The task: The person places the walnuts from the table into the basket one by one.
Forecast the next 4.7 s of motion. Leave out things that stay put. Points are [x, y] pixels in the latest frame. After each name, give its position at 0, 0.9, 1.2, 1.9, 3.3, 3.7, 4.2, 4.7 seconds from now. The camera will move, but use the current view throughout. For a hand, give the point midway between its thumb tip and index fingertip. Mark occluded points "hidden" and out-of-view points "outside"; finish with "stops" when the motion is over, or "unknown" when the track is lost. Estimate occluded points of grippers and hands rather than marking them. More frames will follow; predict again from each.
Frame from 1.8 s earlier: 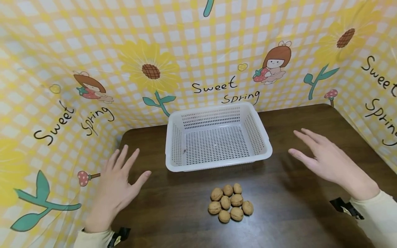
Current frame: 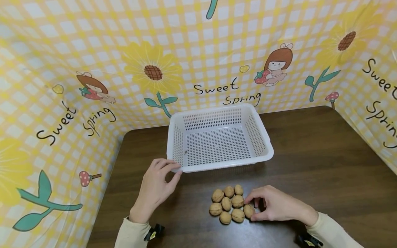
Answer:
brown walnut: [249, 211] [248, 202] [246, 182] [223, 134] [214, 135] stops
right hand: [239, 210] [239, 202] [238, 183] [216, 134] [206, 133] [206, 134] [204, 116] [220, 161]

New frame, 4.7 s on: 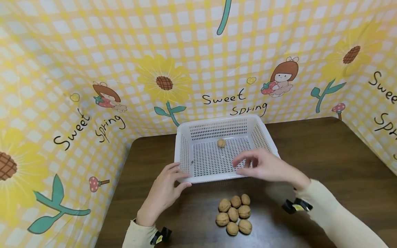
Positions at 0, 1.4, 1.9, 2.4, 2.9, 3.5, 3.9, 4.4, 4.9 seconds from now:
brown walnut: [244, 211] [246, 212] [248, 207] [248, 192] [249, 172] [241, 132] [235, 120] [235, 130] [232, 138]
right hand: [228, 168] [236, 212] [238, 206] [240, 192] [241, 171] [233, 133] [227, 120] [226, 130] [224, 138]

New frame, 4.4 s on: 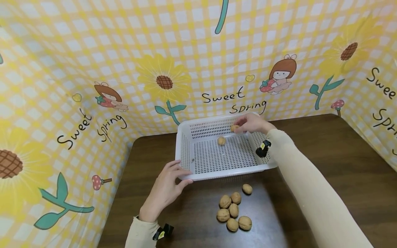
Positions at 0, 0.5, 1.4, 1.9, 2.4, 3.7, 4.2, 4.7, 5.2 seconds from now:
brown walnut: [235, 128] [232, 136] stops
brown walnut: [225, 201] [225, 201] [225, 201] [225, 201] [225, 201] [223, 201] [222, 200] [220, 194] [221, 187]
right hand: [226, 128] [224, 136] [221, 135] [221, 136] [221, 185] [217, 199] [217, 199] [215, 195] [214, 187]

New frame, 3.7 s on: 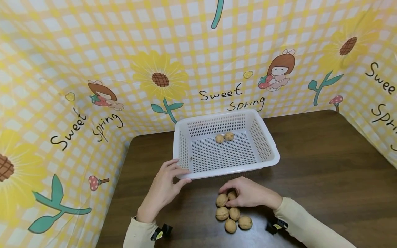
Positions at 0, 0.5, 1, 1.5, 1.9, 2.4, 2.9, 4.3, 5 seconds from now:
brown walnut: [221, 200] [221, 199] [219, 193] [219, 186] [221, 169] [209, 135] [203, 118] [209, 140] [210, 141]
right hand: [216, 198] [215, 197] [213, 194] [213, 187] [215, 169] [203, 136] [197, 119] [202, 141] [193, 130]

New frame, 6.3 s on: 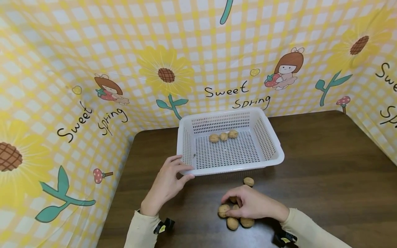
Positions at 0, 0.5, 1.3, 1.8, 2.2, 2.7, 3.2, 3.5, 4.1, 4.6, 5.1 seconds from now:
brown walnut: [224, 211] [224, 210] [222, 210] [226, 191] [230, 166] [228, 126] [234, 135] [236, 140] stops
right hand: [216, 208] [216, 210] [215, 208] [219, 191] [224, 166] [222, 126] [228, 134] [229, 138] [228, 141] [229, 128] [219, 163]

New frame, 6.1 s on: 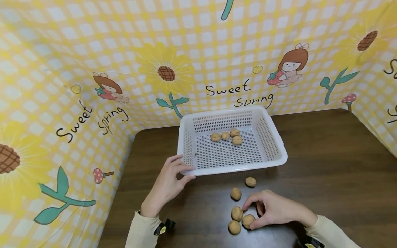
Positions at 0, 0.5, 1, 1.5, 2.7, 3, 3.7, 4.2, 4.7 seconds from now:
brown walnut: [248, 221] [247, 222] [247, 222] [249, 216] [249, 129] [242, 113] [227, 131] [227, 137] [228, 142]
right hand: [240, 217] [241, 221] [240, 221] [242, 216] [243, 129] [234, 113] [220, 130] [220, 137] [221, 142]

